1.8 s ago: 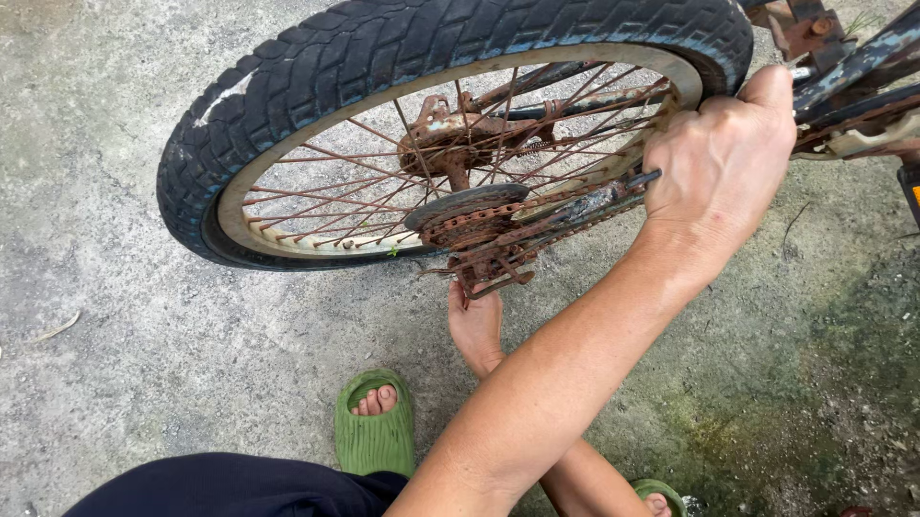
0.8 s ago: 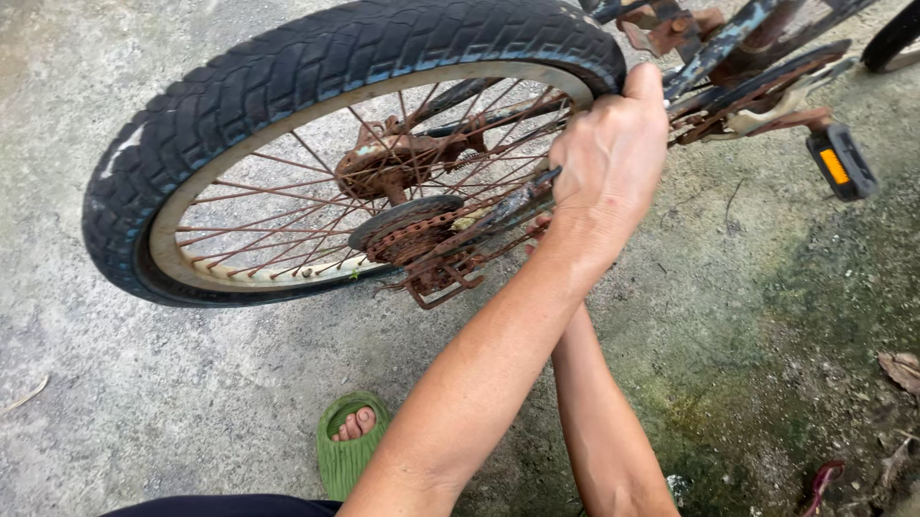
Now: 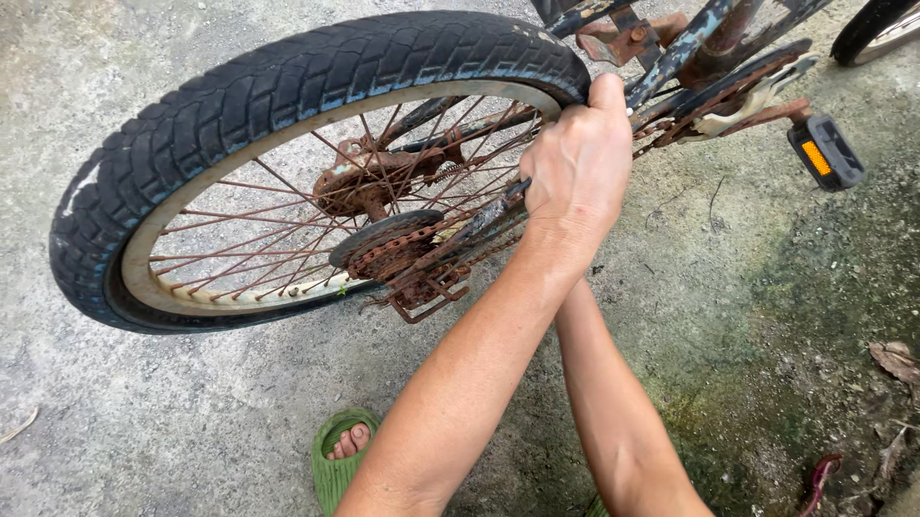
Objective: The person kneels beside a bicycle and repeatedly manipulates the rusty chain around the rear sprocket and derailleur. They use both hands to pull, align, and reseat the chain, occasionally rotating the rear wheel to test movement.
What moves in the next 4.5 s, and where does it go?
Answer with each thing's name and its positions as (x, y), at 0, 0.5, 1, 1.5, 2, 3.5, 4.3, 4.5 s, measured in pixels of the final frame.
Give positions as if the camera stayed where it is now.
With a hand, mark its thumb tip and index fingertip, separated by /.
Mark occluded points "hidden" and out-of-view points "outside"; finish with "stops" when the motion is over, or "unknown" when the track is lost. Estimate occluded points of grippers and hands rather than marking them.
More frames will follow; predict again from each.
rusty blue bicycle: (467, 162) (464, 160) (465, 160) (468, 158) (470, 162) (517, 155) stops
rusty bicycle chain: (417, 233) (413, 232) (413, 232) (414, 232) (416, 232) (404, 243) (499, 239) (495, 242)
left hand: (602, 116)/(597, 114) (599, 116)/(594, 113) (597, 117)/(593, 107) (610, 118)/(594, 113) (625, 120)/(595, 112) (389, 297)/(383, 290) (438, 229)/(437, 219) (432, 227)/(430, 215)
right hand: (550, 209)/(543, 205) (558, 209)/(551, 206) (564, 206)/(557, 205) (605, 156)/(622, 163) (616, 124)/(634, 151) outside (684, 24)/(687, 17) (683, 30)/(693, 15)

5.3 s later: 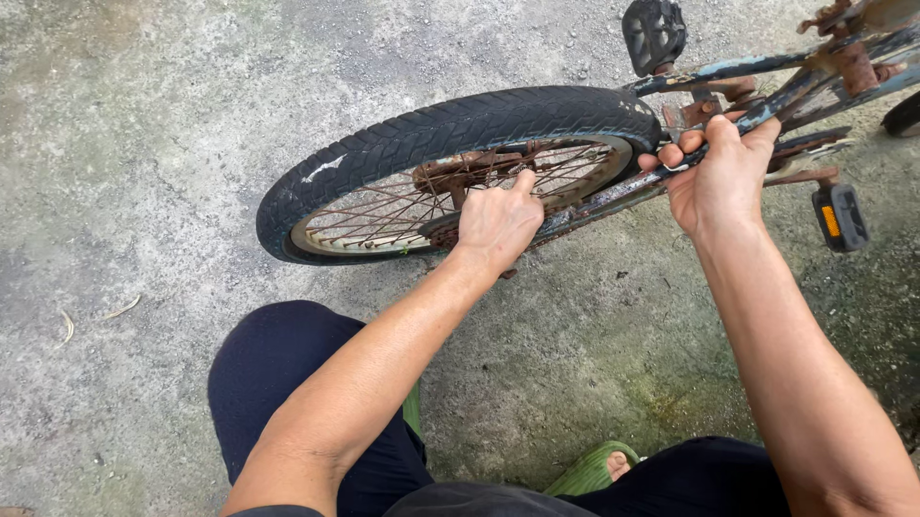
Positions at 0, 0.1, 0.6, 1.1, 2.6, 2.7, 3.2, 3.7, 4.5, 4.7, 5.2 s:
rusty blue bicycle: (582, 175) (582, 176) (585, 175) (584, 172) (565, 171) stops
rusty bicycle chain: (553, 234) (553, 234) (555, 235) (523, 229) (473, 230) (472, 230) (472, 230) (470, 230) (477, 230) stops
left hand: (521, 213)/(520, 212) (523, 212)/(520, 211) (522, 216)/(522, 204) (491, 233)/(493, 220) (431, 248)/(419, 246) (432, 249)/(416, 244) (445, 243)/(436, 235) (442, 241)/(423, 239) (437, 252)/(431, 251) (435, 250)/(430, 250) (406, 244)/(416, 242)
right hand: (713, 117)/(727, 108) (711, 119)/(727, 109) (710, 116)/(726, 109) (711, 120)/(734, 102) (714, 120)/(721, 111) (714, 121)/(723, 110) (714, 121)/(726, 109) (708, 129)/(720, 121) (690, 128)/(679, 142) stops

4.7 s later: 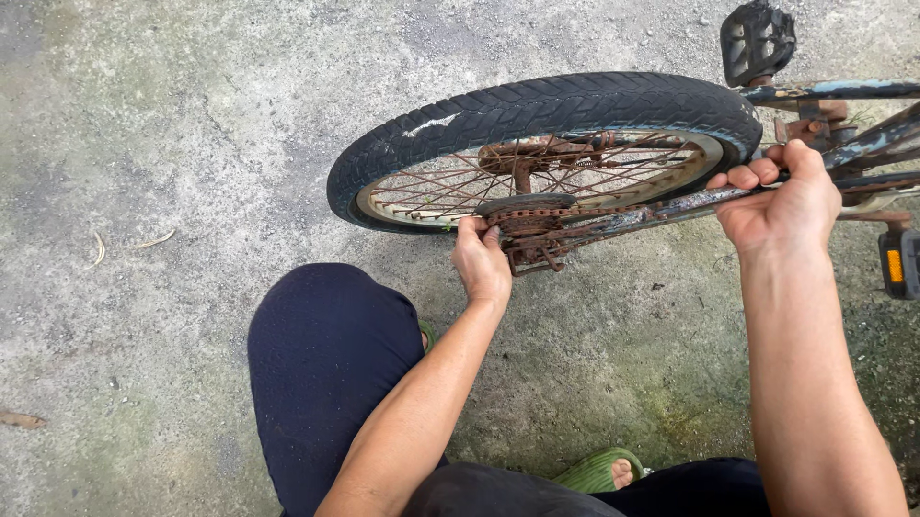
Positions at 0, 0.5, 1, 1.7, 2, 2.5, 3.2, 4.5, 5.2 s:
left hand: (492, 227)/(487, 227) (459, 217)/(469, 216) (503, 233)/(503, 218) (501, 235)/(500, 229) (502, 234)/(499, 225) (502, 235)/(500, 228) (511, 240)/(515, 230) (510, 254)/(514, 235) (512, 244)/(513, 231)

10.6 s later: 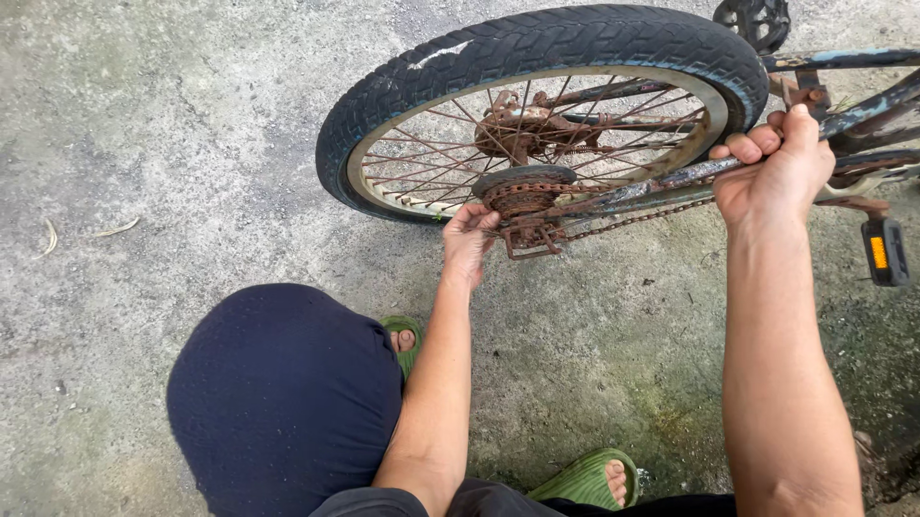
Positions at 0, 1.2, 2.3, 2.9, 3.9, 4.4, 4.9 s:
rusty blue bicycle: (635, 139) (638, 135) (637, 136) (638, 137) (643, 135) (652, 133) (655, 138)
rusty bicycle chain: (536, 188) (538, 186) (549, 185) (546, 186) (595, 240) (609, 250) (604, 252)
left hand: (496, 213)/(489, 211) (474, 228)/(471, 210) (515, 191)/(497, 188) (501, 195)/(489, 199) (569, 193)/(576, 181) (572, 192)/(575, 193) (586, 188)/(573, 186)

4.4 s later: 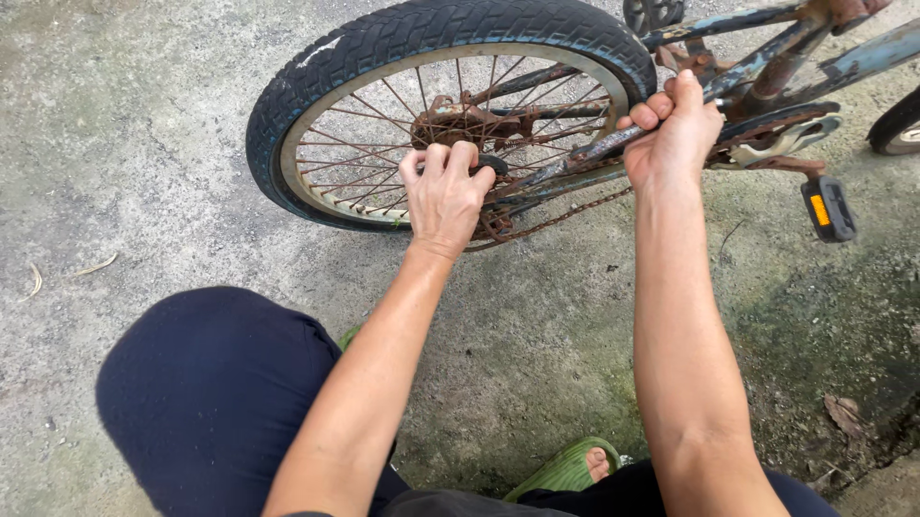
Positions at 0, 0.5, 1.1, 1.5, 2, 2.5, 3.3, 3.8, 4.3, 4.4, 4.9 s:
rusty blue bicycle: (563, 119) (567, 124) (564, 124) (564, 124) (557, 125) (540, 126) (542, 129) (549, 123) stops
rusty bicycle chain: (525, 231) (524, 234) (518, 237) (518, 238) (489, 176) (468, 174) (471, 179) stops
left hand: (483, 180)/(486, 181) (497, 176)/(486, 175) (478, 168)/(477, 166) (468, 175)/(477, 159) (451, 183)/(451, 175) (450, 185)/(446, 173) (430, 202)/(413, 198) (439, 207)/(423, 203) (434, 206)/(426, 212) (431, 206)/(423, 211) (444, 215)/(444, 206)
right hand: (690, 71)/(673, 88) (686, 75)/(670, 92) (690, 75)/(674, 91) (692, 72)/(677, 92) (698, 76)/(682, 94) (698, 74)/(684, 94) (701, 84)/(682, 92) (709, 75)/(687, 93) stops

